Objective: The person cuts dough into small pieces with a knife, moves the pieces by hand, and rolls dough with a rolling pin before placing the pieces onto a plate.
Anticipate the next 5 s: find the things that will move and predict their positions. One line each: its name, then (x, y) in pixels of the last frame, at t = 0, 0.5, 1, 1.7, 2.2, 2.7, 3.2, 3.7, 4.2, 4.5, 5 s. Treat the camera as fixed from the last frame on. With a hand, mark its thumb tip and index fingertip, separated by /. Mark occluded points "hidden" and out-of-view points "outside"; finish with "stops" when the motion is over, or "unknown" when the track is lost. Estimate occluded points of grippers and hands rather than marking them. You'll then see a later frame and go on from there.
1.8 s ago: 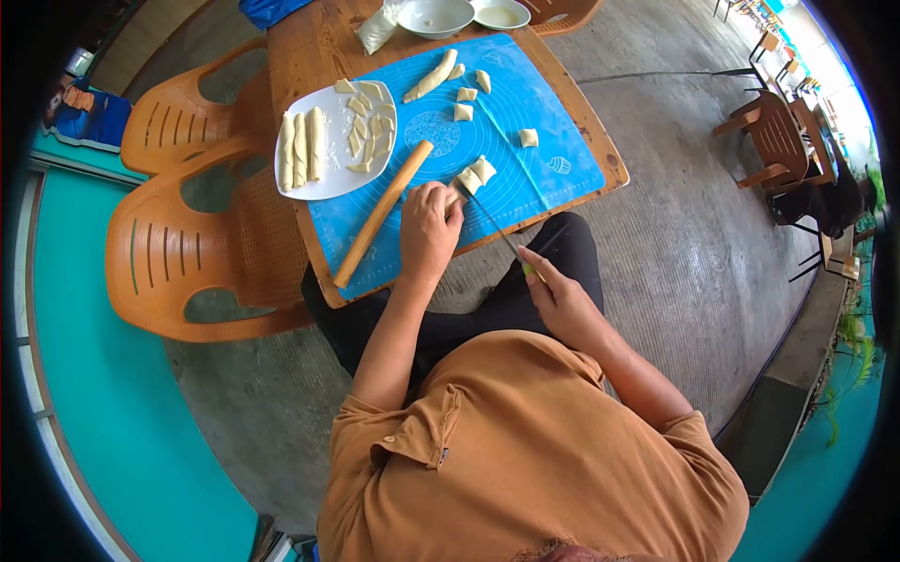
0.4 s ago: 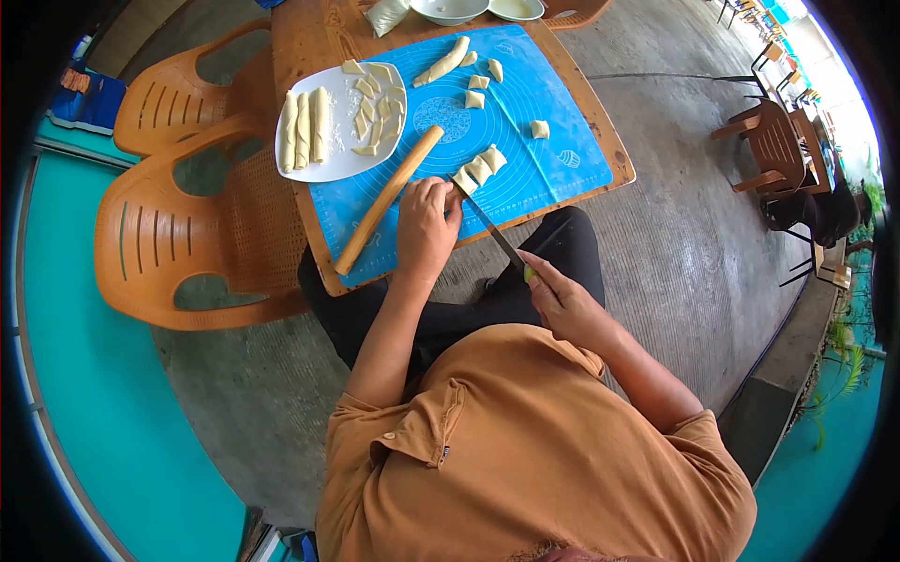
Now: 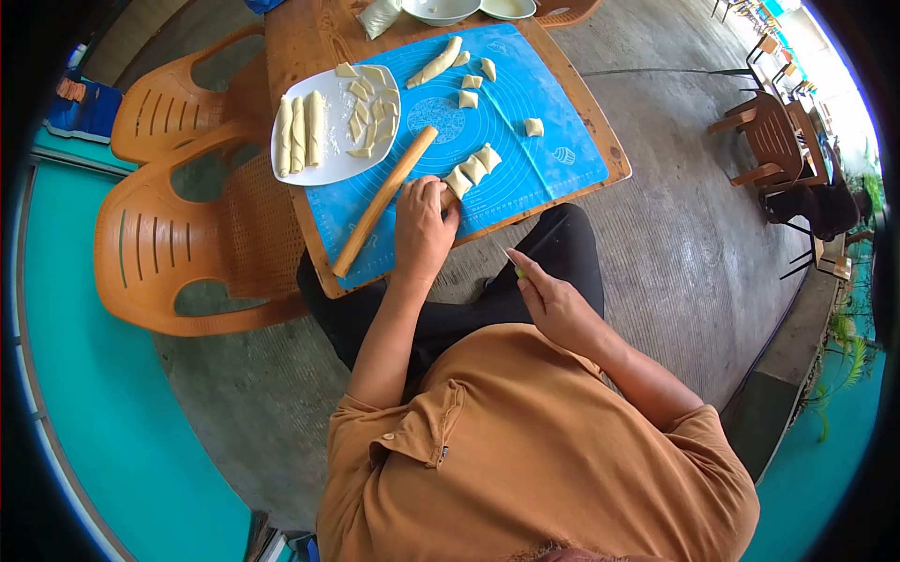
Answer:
knife with green handle: (503, 249) (508, 244) (545, 171) (571, 105) (571, 104) (572, 106) (589, 111) stops
square dough piece: (488, 157) (488, 157) (488, 157) (488, 157) (488, 157) (488, 157) (488, 157) (488, 157) (490, 160) (491, 159) (497, 120)
left hand: (453, 196)/(445, 184) (447, 196)/(439, 185) (444, 200)/(430, 179) (469, 187)/(453, 163) (461, 185)/(452, 170) (455, 178)/(441, 152) (453, 183)/(460, 155) (456, 181)/(449, 156) (486, 178)/(473, 140) (480, 175)/(472, 140) (466, 159)/(461, 127)
right hand: (521, 280)/(513, 245) (534, 259)/(516, 244) (572, 225)/(558, 200) (576, 132)/(587, 114) (573, 135)/(582, 120) (574, 133)/(583, 111) (526, 172)/(528, 143) (511, 170)/(496, 136) (497, 175)/(476, 147) (497, 170)/(480, 148) (499, 127)/(487, 100)

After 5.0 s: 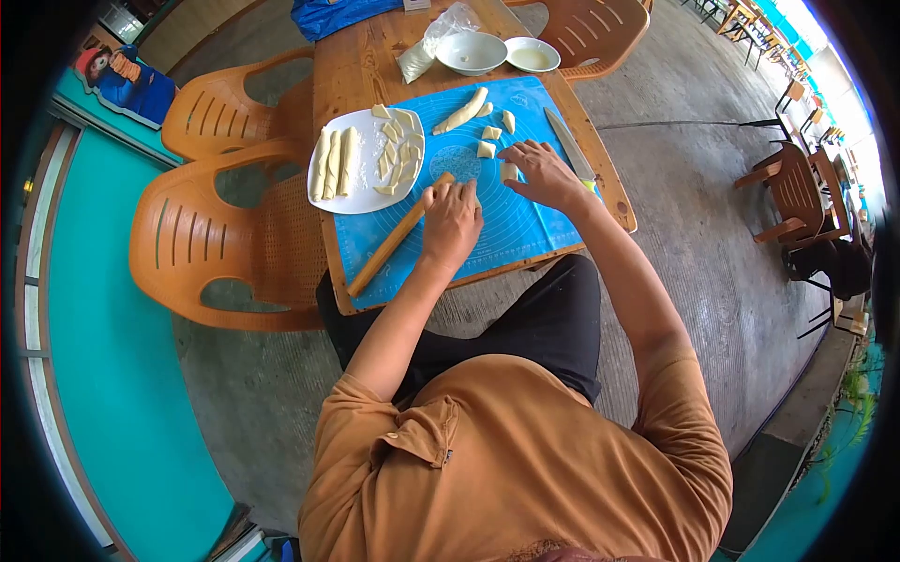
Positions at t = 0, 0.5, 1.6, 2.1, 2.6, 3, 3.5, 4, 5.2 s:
left hand: (476, 205)/(473, 176) (443, 214)/(433, 196) (446, 256)/(440, 234) (444, 253)/(434, 233) (443, 251)/(433, 230) (443, 248)/(434, 229) (445, 247)/(433, 227) (446, 246)/(430, 228) (441, 248)/(425, 231)
right hand: (509, 178)/(500, 152) (552, 169)/(553, 150) (513, 214)/(510, 200) (512, 214)/(511, 200) (512, 214)/(512, 199) (513, 215)/(511, 199) (512, 216)/(511, 200) (512, 215)/(510, 200) (508, 216)/(504, 204)

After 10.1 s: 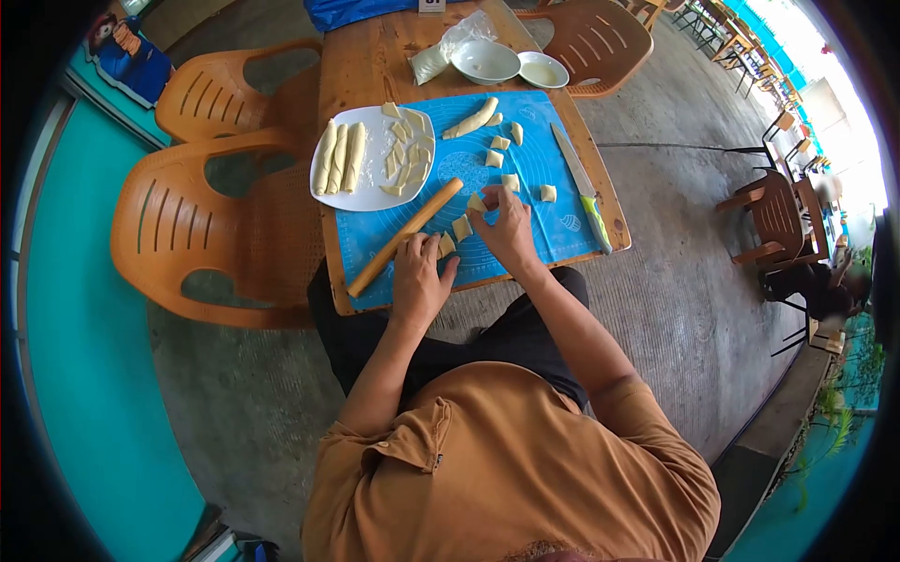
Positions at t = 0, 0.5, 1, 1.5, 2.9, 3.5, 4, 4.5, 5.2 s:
square dough piece: (477, 204) (563, 201) (603, 195) (669, 206) (714, 260) (709, 225) (633, 196) (499, 220) (503, 223)
right hand: (470, 210)/(484, 190) (553, 202)/(566, 189) (615, 193)/(598, 186) (678, 203)/(668, 198) (711, 254)/(719, 261) (716, 231)/(710, 218) (644, 200)/(635, 193) (498, 218)/(507, 212) (571, 213)/(580, 198)

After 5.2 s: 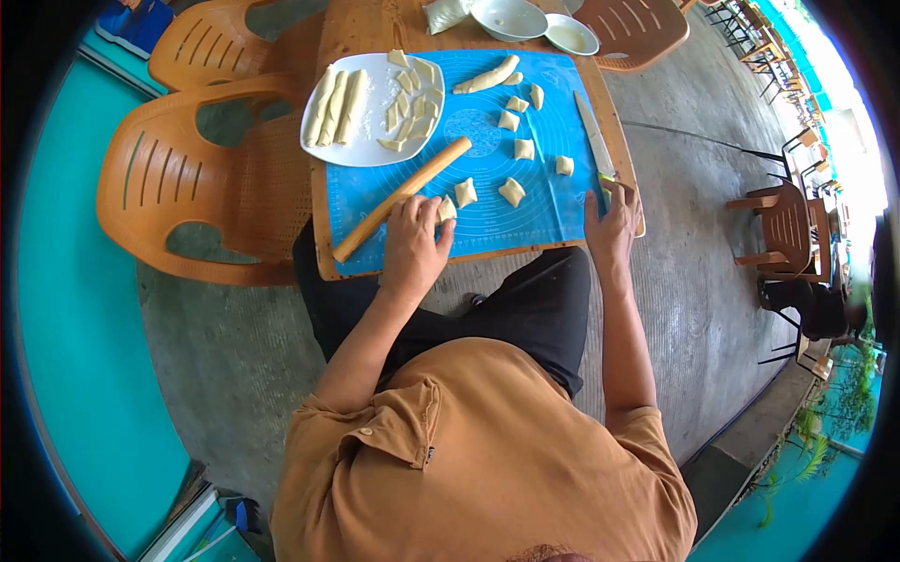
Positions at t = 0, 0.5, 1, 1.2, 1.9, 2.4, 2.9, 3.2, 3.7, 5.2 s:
knife with green handle: (602, 157) (602, 157) (602, 157) (602, 157) (602, 157) (604, 161) (619, 165) (567, 203) (544, 232) (538, 229)
left hand: (452, 220)/(440, 197) (497, 211)/(487, 183) (524, 202)/(522, 169) (522, 198)/(527, 165) (527, 204)/(531, 172) (519, 213)/(520, 193) (515, 214)/(516, 197) stops
right hand: (588, 191)/(599, 177) (603, 187)/(620, 176) (601, 190)/(623, 175) (600, 190)/(622, 176) (601, 189)/(623, 175) (604, 187)/(621, 173) (627, 197)/(632, 185) (586, 245)/(590, 224) (561, 266)/(568, 239) (553, 272)/(557, 231)

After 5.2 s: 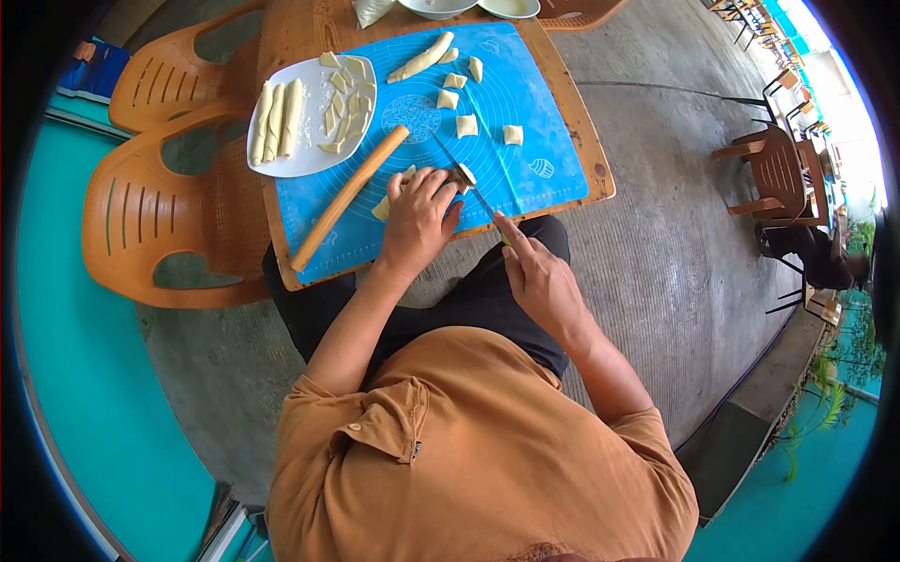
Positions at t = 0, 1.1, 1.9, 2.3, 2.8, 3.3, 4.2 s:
knife with green handle: (485, 207) (480, 212) (492, 210) (498, 206) (463, 232) (453, 239) (429, 261)
left hand: (459, 200)/(458, 181) (459, 201)/(457, 180) (461, 194)/(457, 178) (411, 187)/(401, 171) (410, 197)/(399, 180) (384, 212)/(367, 187) (389, 213)/(378, 200)
right hand: (507, 250)/(503, 206) (500, 258)/(494, 214) (512, 250)/(508, 208) (519, 255)/(518, 208) (494, 279)/(490, 231) (484, 287)/(480, 238) (464, 303)/(456, 252)

